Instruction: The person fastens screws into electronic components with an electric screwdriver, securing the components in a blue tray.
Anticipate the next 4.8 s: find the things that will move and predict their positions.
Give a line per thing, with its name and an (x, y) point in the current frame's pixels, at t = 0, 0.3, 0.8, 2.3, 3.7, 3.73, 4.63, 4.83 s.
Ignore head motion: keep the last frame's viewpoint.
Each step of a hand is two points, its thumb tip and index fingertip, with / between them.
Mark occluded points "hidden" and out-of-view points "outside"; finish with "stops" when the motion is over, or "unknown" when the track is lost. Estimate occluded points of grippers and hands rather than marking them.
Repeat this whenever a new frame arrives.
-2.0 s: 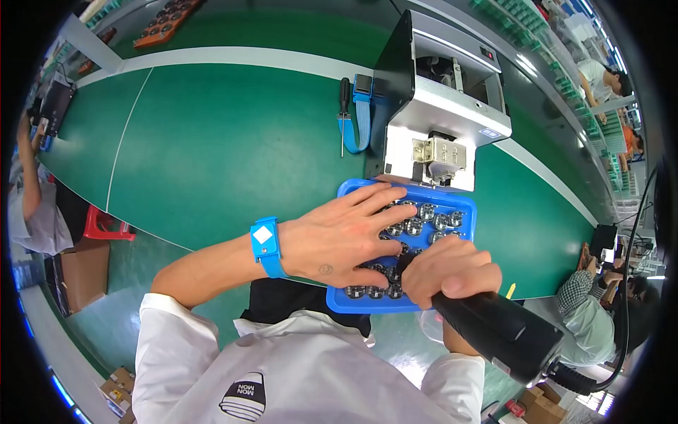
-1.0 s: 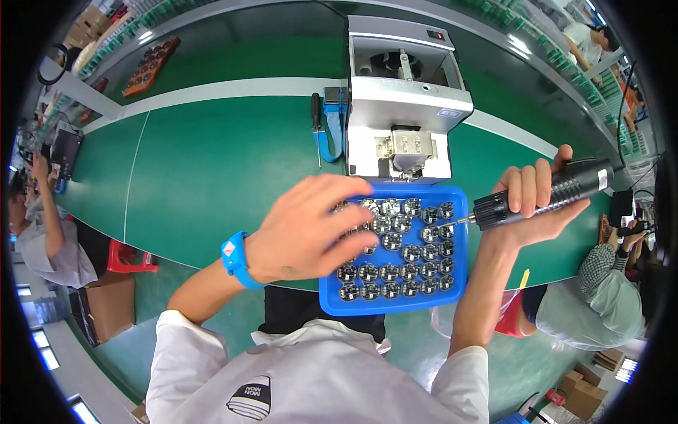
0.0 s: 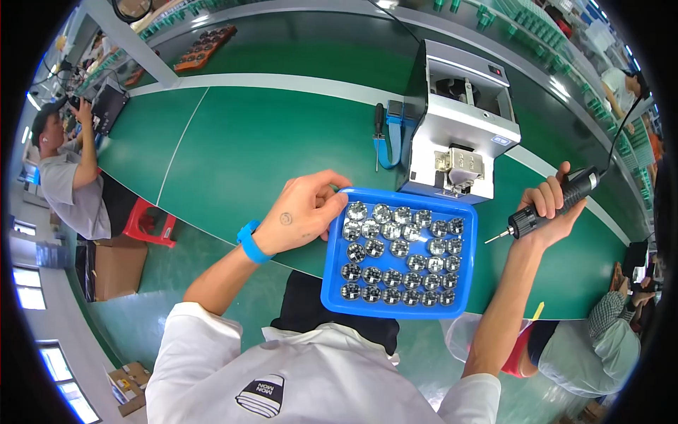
black electric screwdriver: (552, 202) (549, 198) (542, 199) (560, 231) (547, 236) (548, 238) (572, 217) (554, 225)
left hand: (347, 197)/(348, 193) (341, 185)/(339, 178) (377, 202)/(370, 198) (384, 196)/(375, 195) (419, 247)/(408, 238) (419, 248)/(409, 239) (404, 250)/(419, 227) (407, 287)/(427, 242)
right hand: (584, 195)/(564, 162) (579, 189)/(556, 156) (574, 192)/(549, 162) (585, 307)/(594, 169) (589, 265)/(581, 176) (589, 266)/(581, 177) (622, 249)/(592, 144) (601, 270)/(560, 154)

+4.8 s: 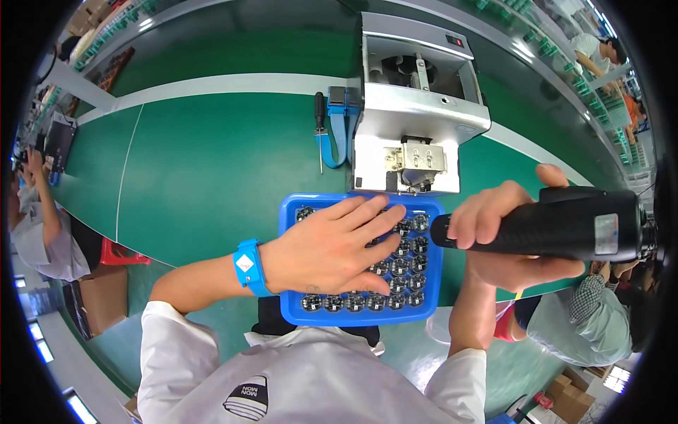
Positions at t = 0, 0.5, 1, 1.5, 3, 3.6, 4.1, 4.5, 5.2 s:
black electric screwdriver: (538, 228) (520, 213) (514, 220) (558, 207) (520, 231) (505, 249) (483, 251) (486, 264) (580, 183)
left hand: (379, 291)/(394, 242) (395, 283)/(401, 228) (396, 278)/(398, 227) (394, 276)/(401, 227) (395, 265)/(403, 227) (397, 263)/(401, 225) (397, 261)/(409, 220) (398, 262)/(409, 221) (403, 271)/(405, 218)
right hand: (590, 278)/(547, 144) (565, 258)/(507, 143) (548, 263)/(484, 161) (616, 296)/(591, 101) (554, 291)/(495, 179) (520, 305)/(460, 203) (499, 305)/(441, 200) (502, 310)/(446, 213) (625, 241)/(604, 116)

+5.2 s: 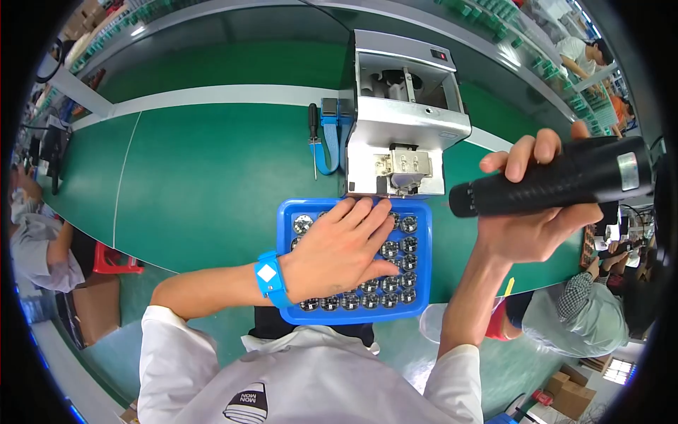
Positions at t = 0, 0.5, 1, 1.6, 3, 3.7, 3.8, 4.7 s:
black electric screwdriver: (553, 180) (547, 197) (526, 191) (509, 219) (527, 188) (493, 250) (487, 248) (466, 271)
left hand: (391, 272)/(390, 223) (367, 271)/(377, 238) (381, 288)/(379, 249) (374, 281)/(379, 248) (377, 280)/(379, 246) (371, 276)/(378, 248) stops
right hand: (602, 229)/(575, 117) (605, 251)/(570, 106) (580, 270)/(534, 99) (561, 275)/(489, 154) (588, 262)/(528, 92) (542, 301)/(485, 202) (534, 298)/(474, 202) (477, 321)/(437, 202)

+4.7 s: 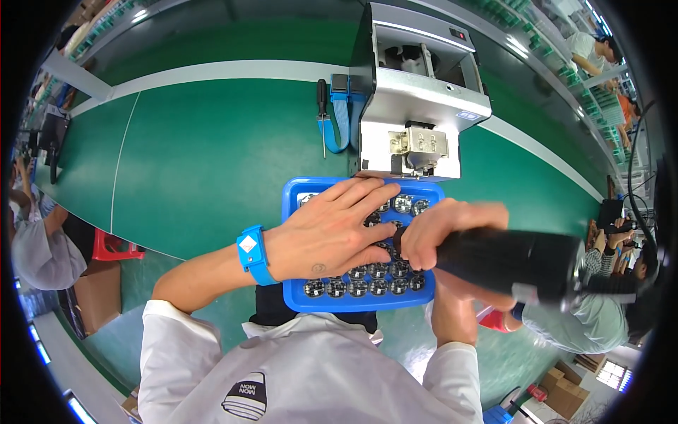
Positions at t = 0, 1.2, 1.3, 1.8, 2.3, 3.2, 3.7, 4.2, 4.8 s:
black electric screwdriver: (493, 260) (540, 177) (532, 201) (506, 244) (490, 246) (554, 175) (544, 161) (548, 161) (520, 242)
left hand: (382, 261)/(393, 228) (379, 257)/(383, 225) (370, 255)/(375, 227) (368, 295)/(376, 251) (370, 288)/(380, 245) (370, 284)/(376, 230) unknown
right hand: (502, 315)/(462, 183) (594, 258)/(517, 99) (588, 271)/(521, 128) (548, 296)/(476, 195) (533, 286)/(461, 179) (608, 262)/(570, 86) (604, 249)/(551, 75) (606, 256)/(552, 79) (570, 311)/(510, 185)

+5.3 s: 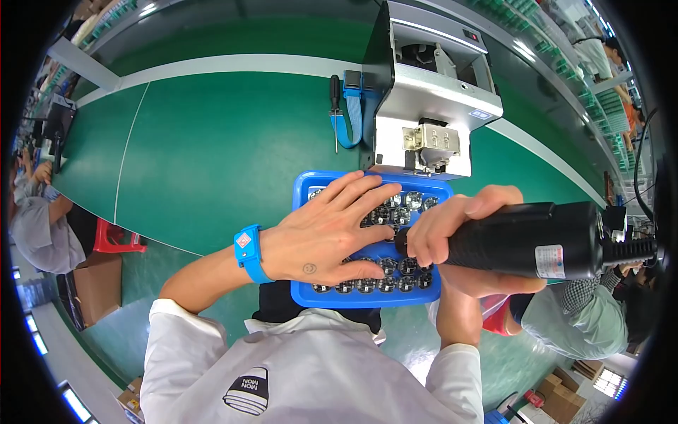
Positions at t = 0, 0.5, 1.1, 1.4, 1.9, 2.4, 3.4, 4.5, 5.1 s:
black electric screwdriver: (504, 243) (487, 270) (558, 221) (530, 176) (532, 166) (529, 156) (470, 223) (526, 143) (539, 155)
left hand: (379, 276)/(388, 233) (379, 271)/(386, 231) (375, 275)/(382, 237) (352, 287)/(360, 260) (357, 281)/(363, 242) (361, 273)/(365, 238) (360, 267)/(359, 236) (356, 270)/(364, 234) (359, 271)/(368, 236)
right hand: (548, 302)/(477, 197) (451, 285)/(439, 256) (611, 291)/(598, 119) (604, 241)/(563, 81) (590, 248)/(554, 87) (590, 226)/(514, 74) (525, 235)/(430, 150) (590, 226)/(532, 72) (602, 237)/(552, 81)

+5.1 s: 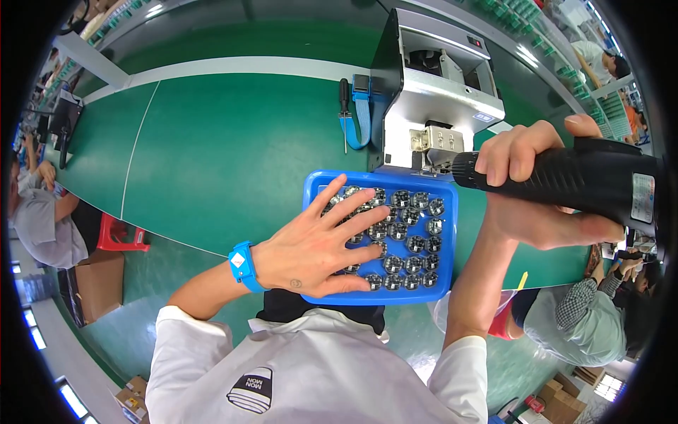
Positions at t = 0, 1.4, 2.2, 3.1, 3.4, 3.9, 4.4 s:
black electric screwdriver: (559, 178) (495, 266) (499, 264) (457, 311) (463, 314) (535, 242) (526, 185)
left hand: (365, 288)/(376, 253) (366, 270)/(371, 259) (362, 271)/(376, 255) stops
right hand: (614, 264)/(576, 101) (553, 308)/(507, 232) (555, 303)/(508, 232) (424, 322)/(425, 280) (412, 314)/(416, 286) (582, 278)/(563, 186) (591, 204)/(538, 114)

